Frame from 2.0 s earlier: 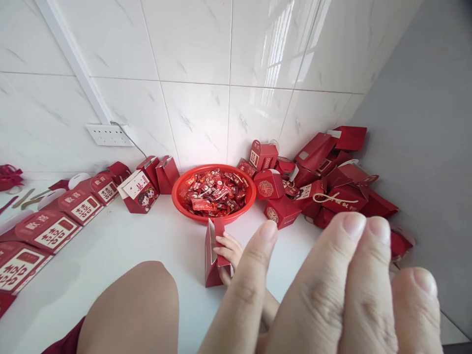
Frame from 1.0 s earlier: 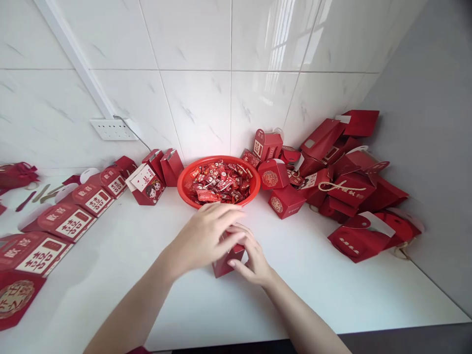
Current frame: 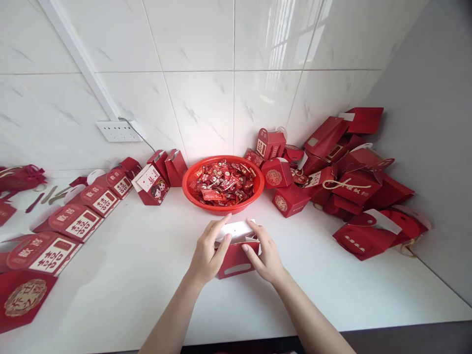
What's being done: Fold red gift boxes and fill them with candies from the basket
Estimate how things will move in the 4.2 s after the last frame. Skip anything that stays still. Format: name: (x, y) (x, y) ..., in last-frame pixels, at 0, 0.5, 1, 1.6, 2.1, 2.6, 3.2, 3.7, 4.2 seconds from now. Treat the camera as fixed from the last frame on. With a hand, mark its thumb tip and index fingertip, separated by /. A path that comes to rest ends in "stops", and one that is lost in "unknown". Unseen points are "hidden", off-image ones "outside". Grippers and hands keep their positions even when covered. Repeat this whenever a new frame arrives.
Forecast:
red gift box with handle slot: (237, 255) (235, 248) (225, 238) (224, 237) (224, 240) (212, 239) stops
large orange-red snack packet: (212, 196) (212, 196) (212, 196) (222, 183) (231, 182) (232, 189) (218, 202) (218, 197) (218, 194)
left hand: (228, 236)/(234, 221) (229, 228)/(240, 228) (225, 219)/(231, 225) (217, 227)/(239, 226) (226, 225)/(239, 229) (227, 201)/(229, 197) (206, 193)/(207, 206) (215, 201)/(223, 211) (213, 198)/(216, 210)
right hand: (245, 245)/(246, 223) (240, 233)/(242, 235) (234, 194)/(231, 197) (216, 188)/(215, 186) (227, 183)/(225, 183) (245, 180)/(228, 179) (218, 210)/(227, 222) (225, 203)/(224, 213) (230, 200)/(224, 207)

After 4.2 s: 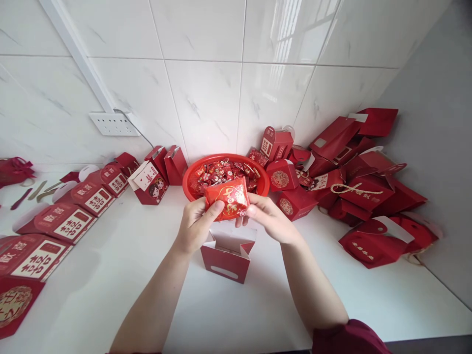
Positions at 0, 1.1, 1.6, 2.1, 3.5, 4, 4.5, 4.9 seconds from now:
red gift box with handle slot: (226, 259) (238, 248) (243, 247) (234, 242) (236, 232) stops
left hand: (221, 203)/(223, 216) (240, 243)/(246, 229) (231, 258)/(243, 227) (238, 243)/(237, 203) (248, 283)/(257, 267) (280, 325)/(283, 247) (257, 270)/(281, 260) (216, 205)/(230, 197)
right hand: (243, 208)/(234, 214) (254, 231)/(255, 244) unknown

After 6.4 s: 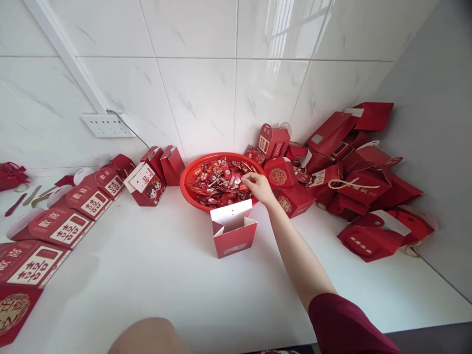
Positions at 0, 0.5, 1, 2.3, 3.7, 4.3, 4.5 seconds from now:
red gift box with handle slot: (234, 232) (234, 232) (234, 232) (236, 234) (233, 235) (181, 252) (168, 229)
small red wrapped candy: hidden (248, 185) (254, 199) (254, 197) hidden hidden hidden
right hand: (244, 178)/(242, 182) (246, 179)/(244, 183) (264, 191)/(261, 190) (258, 202)/(252, 194) (238, 221)/(232, 218) (211, 262)/(204, 247) (212, 257)/(207, 258)

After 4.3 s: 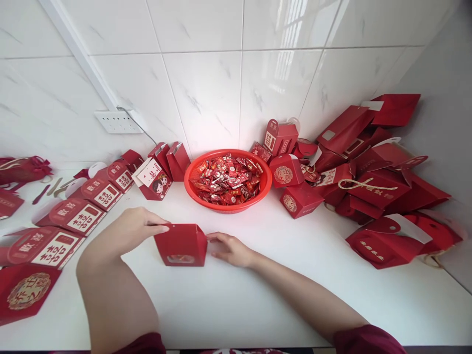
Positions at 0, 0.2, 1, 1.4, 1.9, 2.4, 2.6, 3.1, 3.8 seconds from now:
red gift box with handle slot: (181, 245) (170, 223) (177, 207) (176, 192) (173, 179) (173, 176) stops
left hand: (170, 226)/(162, 235) (155, 210)/(150, 213) (172, 202)/(170, 206) (174, 184)/(171, 190) (173, 167)/(167, 174) unknown
right hand: (210, 256)/(204, 242) (212, 252)/(208, 252) (214, 253)/(208, 257) (215, 254)/(209, 257) (215, 255)/(209, 259) (215, 257)/(210, 261) (215, 259)/(210, 262) (253, 260)/(243, 254) (292, 203)/(325, 192)

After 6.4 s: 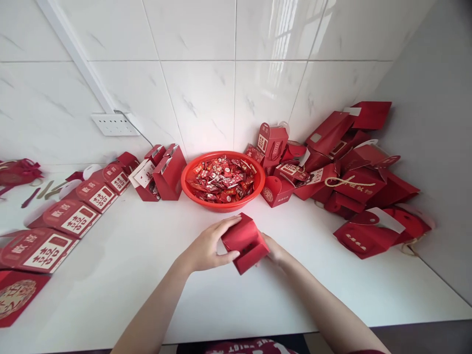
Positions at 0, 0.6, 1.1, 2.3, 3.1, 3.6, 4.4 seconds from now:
small red box with gold emblem: (245, 243) (230, 242) (231, 245) (241, 246) (240, 244) (238, 243) (238, 251)
left hand: (237, 253)/(240, 218) (222, 242)/(231, 230) (235, 260)/(240, 230) (237, 255)/(242, 229) (233, 248)/(241, 240) (220, 233)/(224, 221) (225, 239)/(214, 247)
right hand: (250, 226)/(245, 249) (236, 278)/(236, 240) (235, 269)/(229, 239) (261, 260)/(251, 247) (254, 252)/(253, 252) (255, 253)/(255, 252) (256, 256)/(255, 254)

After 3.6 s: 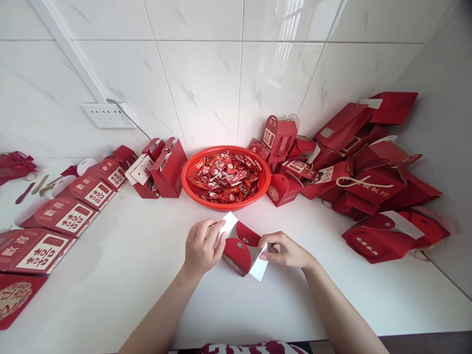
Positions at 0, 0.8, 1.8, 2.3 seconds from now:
left hand: (224, 236)/(228, 224) (229, 243)/(217, 251) (222, 248)/(210, 254) (233, 256)/(241, 236)
right hand: (260, 258)/(260, 256) (262, 261)/(260, 258) (255, 243)/(246, 224) (252, 230)/(243, 228)

